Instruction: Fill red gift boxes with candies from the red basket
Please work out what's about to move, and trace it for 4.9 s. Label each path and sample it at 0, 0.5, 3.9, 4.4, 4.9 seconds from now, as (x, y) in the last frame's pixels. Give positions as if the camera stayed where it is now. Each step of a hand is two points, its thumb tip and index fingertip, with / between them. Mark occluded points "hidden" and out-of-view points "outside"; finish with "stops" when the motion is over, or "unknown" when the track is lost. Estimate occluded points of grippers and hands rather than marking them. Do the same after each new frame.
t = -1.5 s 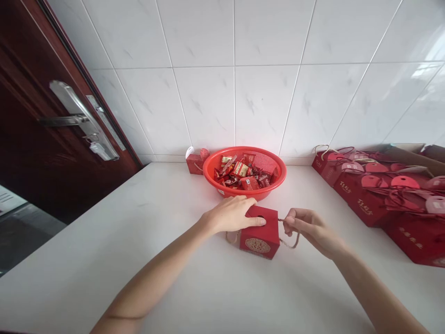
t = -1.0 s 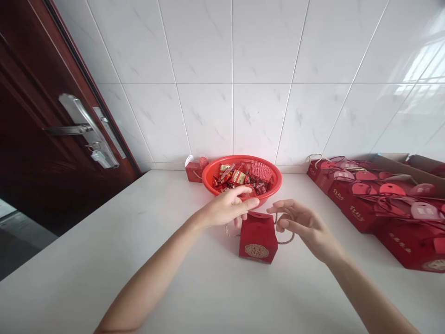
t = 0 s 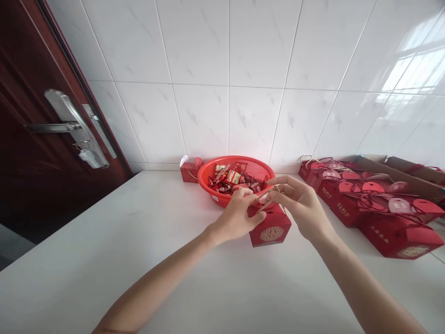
red gift box with tan rope handles: (269, 224) (328, 232) hidden hidden hidden
left hand: (267, 212)/(264, 206) (285, 250)/(285, 232) unknown
right hand: (269, 192)/(269, 186) (355, 187)/(357, 180) unknown

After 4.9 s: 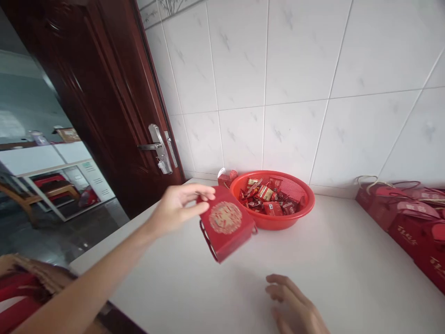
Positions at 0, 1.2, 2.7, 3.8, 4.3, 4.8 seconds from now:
red gift box with dark red cord handles: (226, 222) (269, 244) (263, 252) (269, 245) stops
left hand: (208, 203)/(210, 196) (272, 274)/(288, 289) (260, 236)/(260, 229) (271, 197)/(270, 202) (273, 184)/(277, 186) (272, 182)/(277, 185)

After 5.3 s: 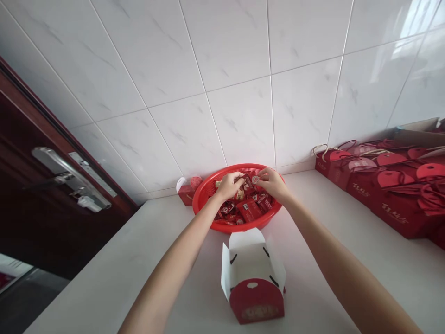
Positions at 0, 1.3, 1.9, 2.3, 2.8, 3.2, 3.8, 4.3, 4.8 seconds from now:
handful of red wrapped candies: (256, 180) (263, 174) (264, 172) (264, 171) (264, 172) (263, 172) (260, 174) (257, 176) (258, 177)
left hand: (243, 179)/(248, 178) (242, 183)/(250, 177) (240, 199)/(240, 197) (245, 197)/(252, 189) (243, 197)/(252, 192) (240, 178)/(242, 171) (248, 177)/(247, 171) (243, 167)/(239, 183) (247, 172)/(241, 185)
right hand: (255, 183)/(258, 177) (257, 169)/(262, 168) (260, 167)/(266, 167) (260, 168)/(266, 167) (260, 168)/(266, 168) (260, 168)/(265, 168) (254, 170)/(257, 169) (254, 171)/(257, 170) (252, 174)/(256, 171)

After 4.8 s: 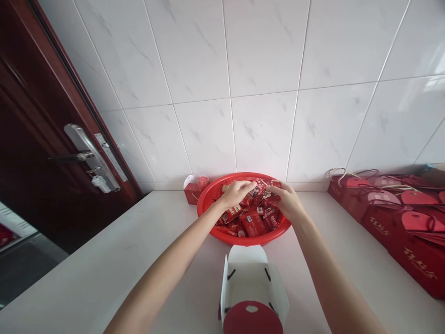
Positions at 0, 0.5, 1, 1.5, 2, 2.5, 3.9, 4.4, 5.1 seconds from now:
left hand: (259, 184)/(249, 195) (260, 192)/(253, 198) (253, 186)/(247, 193) (258, 186)/(253, 195) (251, 192)/(249, 196) (239, 204)/(243, 200) (257, 187)/(258, 190) (251, 202)/(261, 196) (252, 198)/(258, 190)

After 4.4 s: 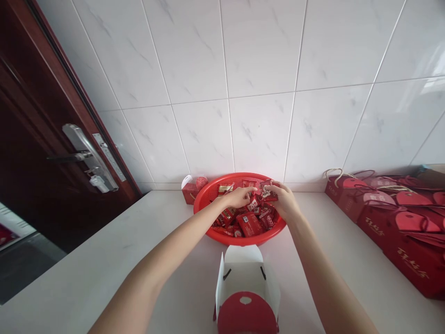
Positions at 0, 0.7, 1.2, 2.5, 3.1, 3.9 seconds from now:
left hand: (248, 202)/(258, 196) (250, 198)/(255, 190) (256, 190)/(254, 179) (237, 212)/(248, 211) (246, 214)/(258, 206) (247, 197)/(255, 199)

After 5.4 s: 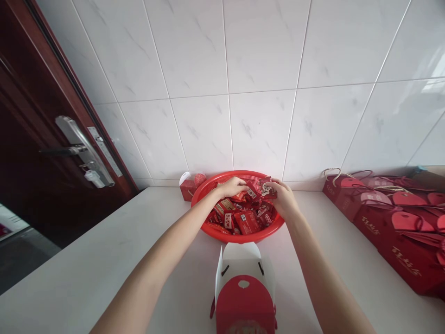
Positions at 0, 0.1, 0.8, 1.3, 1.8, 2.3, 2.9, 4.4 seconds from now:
red gift box with dark red cord handles: (245, 291) (245, 291) (245, 291) (245, 291) (245, 291) (243, 304) (236, 319) (239, 289)
handful of red wrapped candies: (268, 189) (268, 189) (267, 189) (265, 204) (268, 211) (257, 230) (246, 241) (244, 299)
red candy packet with white label: (247, 191) (247, 191) (240, 202) (232, 216) (242, 233) (233, 257) (230, 319) hidden
right hand: (264, 183)/(267, 181) (264, 183)/(266, 181) (261, 184)/(262, 180) (251, 209)/(251, 202) (252, 223)/(254, 221) (246, 251)/(244, 250) (229, 272)/(229, 264) (229, 250)/(221, 251)

